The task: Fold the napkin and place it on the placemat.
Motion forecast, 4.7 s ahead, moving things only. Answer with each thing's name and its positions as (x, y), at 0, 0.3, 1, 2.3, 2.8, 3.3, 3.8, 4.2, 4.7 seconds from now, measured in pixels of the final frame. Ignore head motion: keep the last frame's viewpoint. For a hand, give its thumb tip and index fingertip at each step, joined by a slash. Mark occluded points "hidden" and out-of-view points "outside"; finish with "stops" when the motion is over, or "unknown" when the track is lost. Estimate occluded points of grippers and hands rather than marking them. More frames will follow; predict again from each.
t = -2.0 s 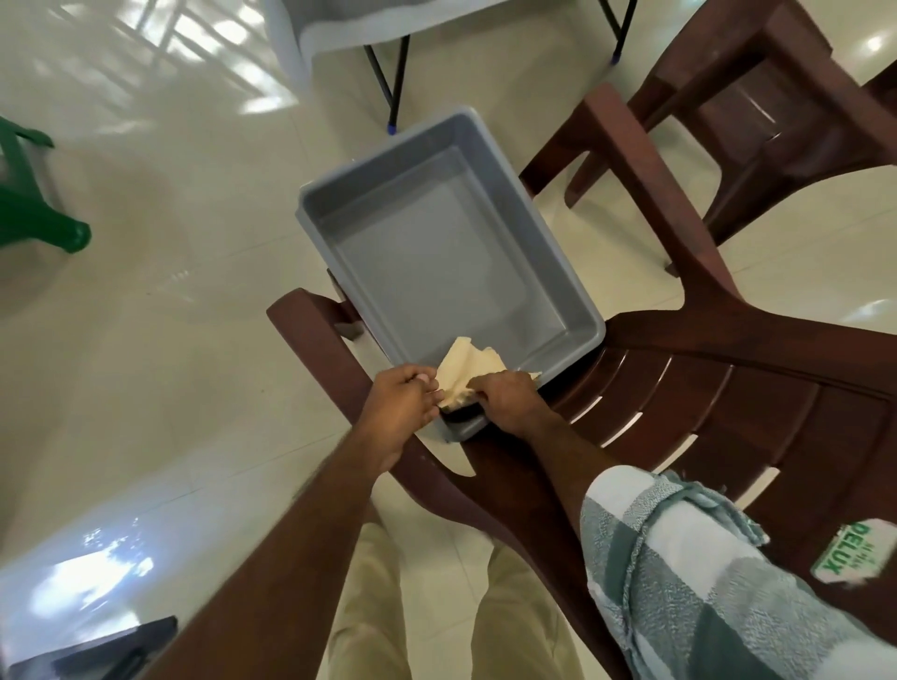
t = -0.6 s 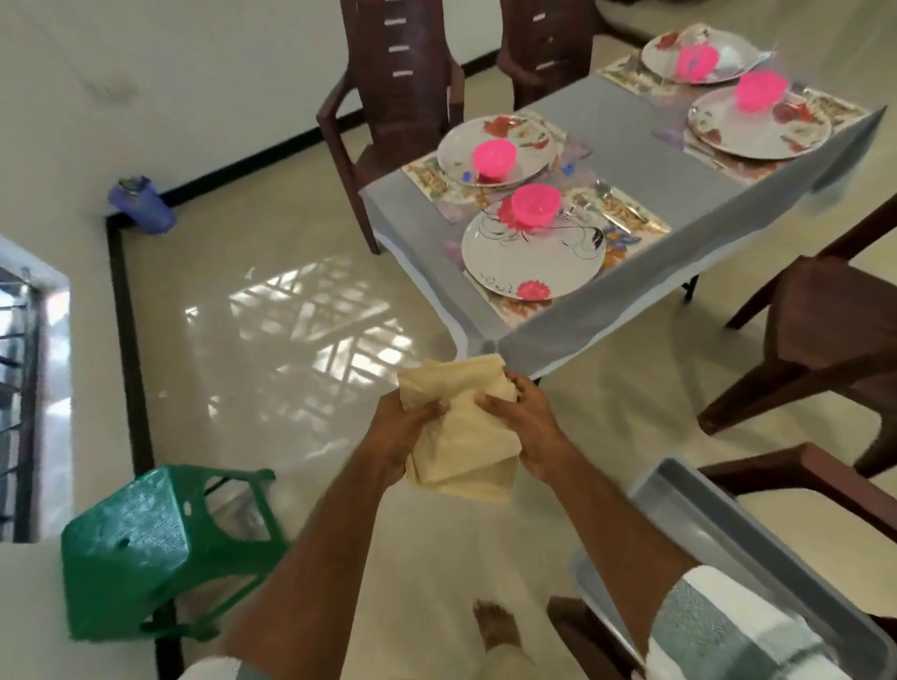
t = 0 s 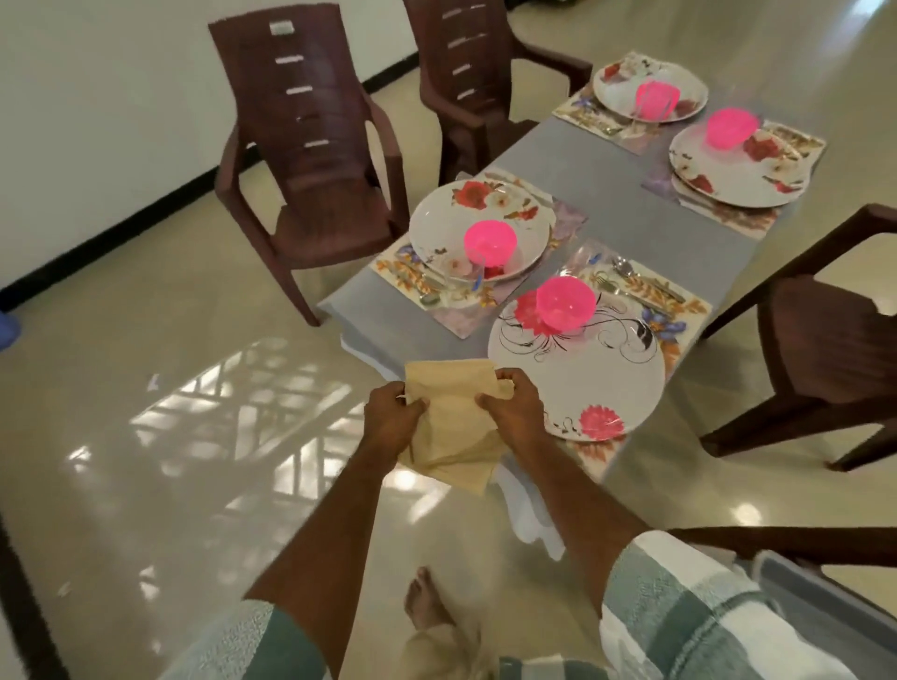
stack of yellow napkins: (453, 421) (436, 372) (432, 357) (427, 346) (424, 363) (426, 362) (412, 369) stops
left hand: (424, 404)/(424, 395) (414, 349)/(411, 339) (406, 330)/(393, 321) (390, 318)/(386, 344) (395, 341)/(399, 333) (397, 338)/(398, 332) (386, 330)/(394, 324) (382, 321)/(391, 317) (391, 324)/(394, 315)
right hand: (478, 398)/(493, 379) (465, 355)/(475, 335) (457, 337)/(475, 324) (408, 348)/(406, 343) (424, 336)/(435, 310) (443, 319)/(447, 314) (442, 350)/(430, 347) (436, 372)/(425, 365) (437, 345)/(448, 330)

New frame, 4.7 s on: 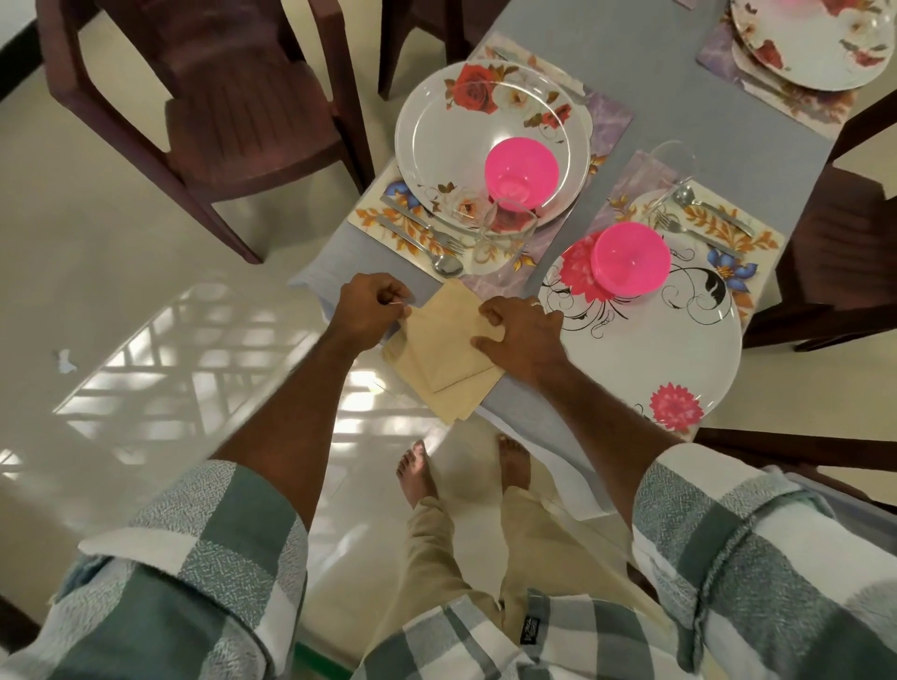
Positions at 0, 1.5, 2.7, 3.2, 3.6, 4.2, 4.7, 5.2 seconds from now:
yellow napkin: (451, 336) (507, 343) (749, 195) (733, 181) (726, 179) (730, 179) (742, 187) (742, 187)
left hand: (403, 312)/(405, 299) (482, 349)/(483, 343) (764, 196)/(744, 196) (758, 230)/(761, 207) (734, 236)/(733, 196) (741, 227)/(735, 203) (728, 269)/(721, 243) (556, 350)/(548, 325)
right hand: (474, 338)/(482, 311) (520, 319)/(518, 296) (772, 184)/(754, 169) (755, 212)/(754, 195) (757, 210)/(739, 192) (759, 210)/(739, 198) (748, 249)/(729, 235) (602, 334)/(584, 323)

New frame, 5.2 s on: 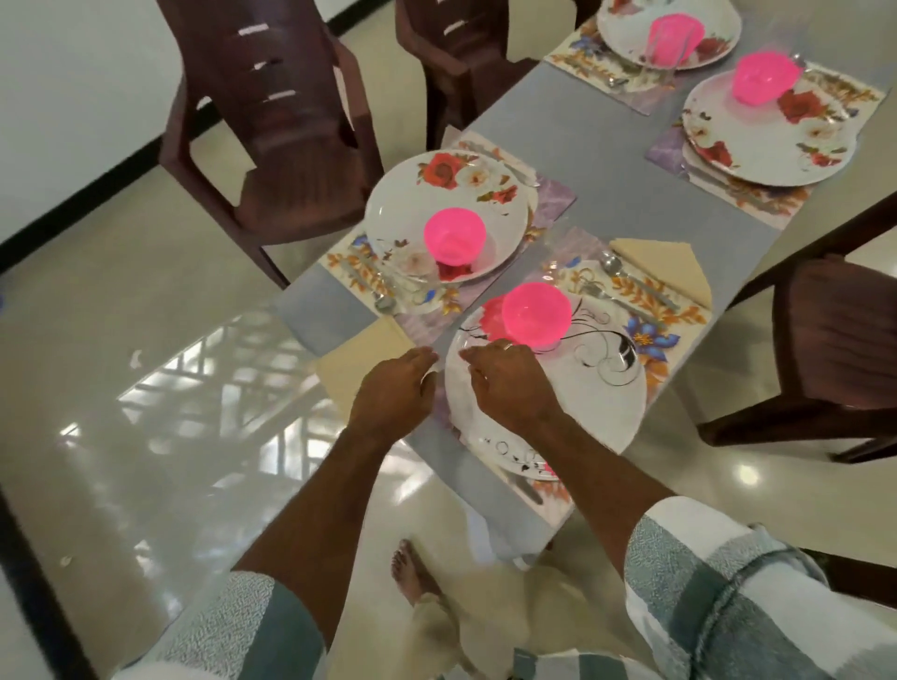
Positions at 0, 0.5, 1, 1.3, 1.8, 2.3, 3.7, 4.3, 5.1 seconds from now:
stack of yellow napkins: (357, 363) (357, 363) (362, 373) (377, 374) (379, 376) (358, 365) (364, 370) (362, 369) (377, 360)
left hand: (430, 377)/(432, 356) (320, 385)/(318, 369) (331, 367)/(314, 357) (348, 366)/(360, 342) (346, 371)/(361, 337) (338, 319)/(338, 323) (355, 343)/(357, 323) (356, 332)/(365, 325) (342, 325)/(335, 333)
right hand: (481, 372)/(470, 361) (388, 394)/(382, 383) (386, 375)/(387, 358) (391, 374)/(415, 362) (401, 380)/(426, 375) (348, 399)/(348, 379) (393, 371)/(394, 360) (373, 371)/(394, 347) (341, 379)/(343, 377)

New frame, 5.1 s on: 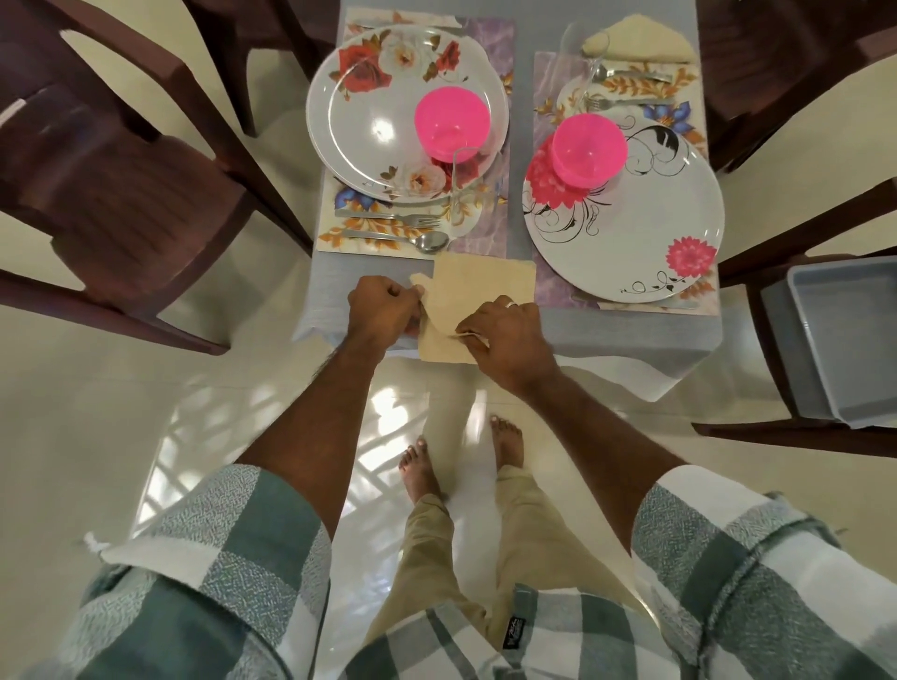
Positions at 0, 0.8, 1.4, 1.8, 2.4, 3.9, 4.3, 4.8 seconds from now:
stack of yellow napkins: (484, 292) (484, 292) (479, 297) (468, 308) (473, 331) (304, 199) (315, 185) (295, 172)
yellow napkin: (443, 311) (437, 307) (456, 311) (496, 303) (488, 305) (417, 283) (423, 283) (412, 271)
left hand: (417, 289)/(412, 305) (418, 317)/(418, 318) (434, 316)/(424, 313) (454, 304)/(422, 290) (458, 317)/(462, 307) (279, 186)/(315, 159) (294, 164)/(335, 145) (276, 153)/(316, 138)
right hand: (466, 338)/(463, 335) (430, 346)/(436, 333) (464, 309)/(473, 303) (508, 312)/(513, 309) (500, 313)/(505, 308) (399, 295)/(436, 287) (391, 290)/(433, 282) (376, 277)/(421, 273)

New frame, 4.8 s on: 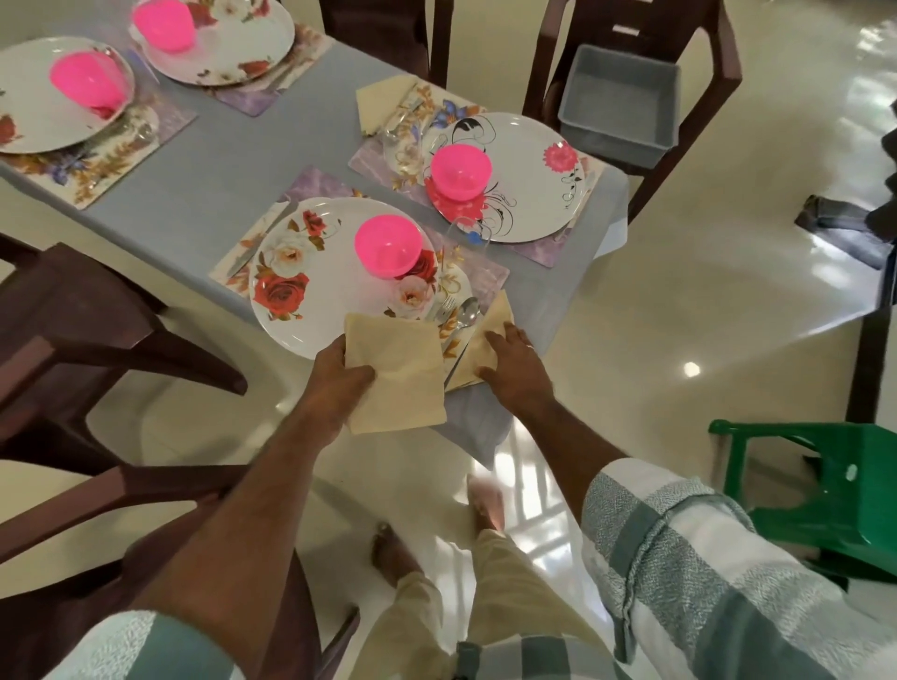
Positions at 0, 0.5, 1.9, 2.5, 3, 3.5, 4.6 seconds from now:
stack of yellow napkins: (395, 372) (353, 384) (103, 226) (95, 153) (76, 133) (111, 143) (85, 116)
left hand: (369, 380)/(379, 339) (328, 384)/(332, 342) (89, 237)/(114, 240) (92, 174)/(101, 174) (111, 165)/(120, 166) (151, 173)/(157, 168) (148, 154)/(137, 166)
right hand: (478, 370)/(489, 334) (416, 368)/(415, 342) (191, 218)/(197, 214) (185, 168)/(197, 168) (191, 161)/(189, 160) (226, 182)/(234, 185) (209, 175)/(219, 173)

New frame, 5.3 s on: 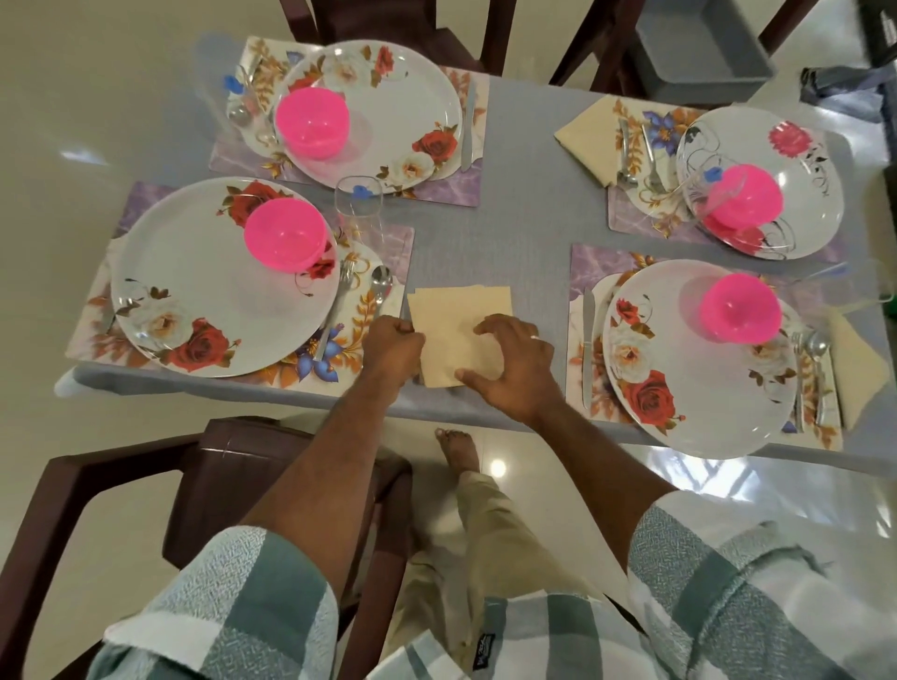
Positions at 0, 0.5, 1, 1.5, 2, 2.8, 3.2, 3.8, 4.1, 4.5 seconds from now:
stack of yellow napkins: (461, 334) (479, 330) stops
yellow napkin: hidden (454, 325) (516, 315) (512, 306) (482, 329) (468, 330) (463, 332) (466, 336) (462, 340) (459, 340)
left hand: (415, 338)/(414, 335) (402, 335)/(417, 303) (445, 258)/(451, 284) (486, 307)/(487, 267) (420, 338)/(433, 329) (428, 343)/(422, 332) (432, 357)/(439, 345) (416, 358)/(415, 352) (433, 368)/(403, 357) (436, 367)/(403, 358)
right hand: (458, 371)/(479, 329) (495, 341)/(486, 335) (540, 310)/(530, 291) (541, 288)/(536, 281) (519, 358)/(510, 354) (502, 333)/(508, 326) (489, 339)/(488, 328) (496, 348)/(506, 339) (469, 360)/(505, 325) (465, 357)/(495, 323)

